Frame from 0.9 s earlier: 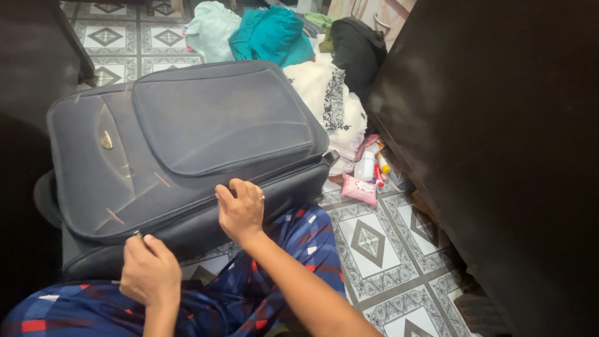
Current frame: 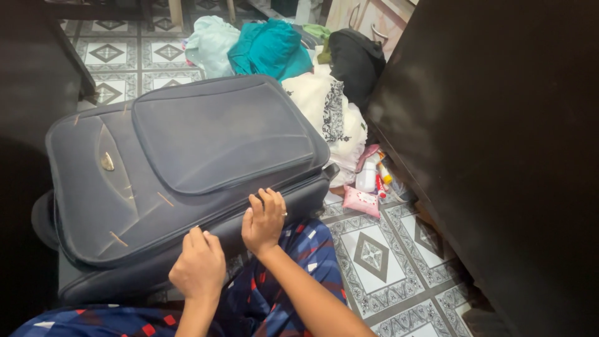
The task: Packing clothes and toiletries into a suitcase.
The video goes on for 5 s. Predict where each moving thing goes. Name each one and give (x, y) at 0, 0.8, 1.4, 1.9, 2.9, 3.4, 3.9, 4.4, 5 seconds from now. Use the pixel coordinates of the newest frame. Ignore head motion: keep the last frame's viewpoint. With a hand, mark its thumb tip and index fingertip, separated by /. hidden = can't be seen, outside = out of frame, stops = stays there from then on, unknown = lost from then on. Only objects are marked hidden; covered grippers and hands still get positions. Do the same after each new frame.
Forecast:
left hand: (207, 231)/(201, 236) (240, 212)/(233, 219) (286, 193)/(276, 197) (296, 192)/(285, 195) (300, 192)/(291, 197) (290, 202)/(286, 200) (240, 221)/(230, 197) (235, 227)/(232, 204) (232, 229)/(230, 206)
right hand: (248, 210)/(251, 196) (272, 196)/(280, 184) (276, 200)/(294, 188) (270, 204)/(277, 205) (332, 165)/(329, 155) (318, 174)/(324, 161) (252, 205)/(258, 180) (255, 198)/(265, 183) (254, 197)/(266, 186)

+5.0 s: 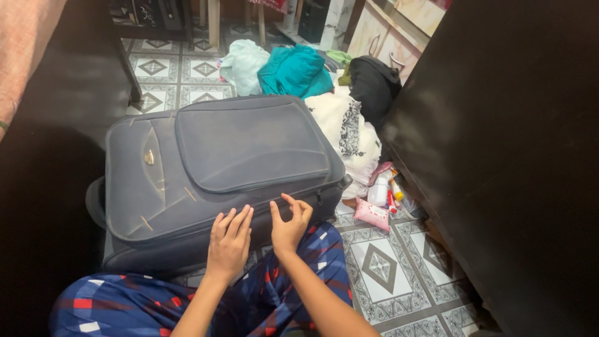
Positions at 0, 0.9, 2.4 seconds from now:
left hand: (250, 230)/(250, 210) (253, 232)/(251, 209) (251, 215)/(249, 205)

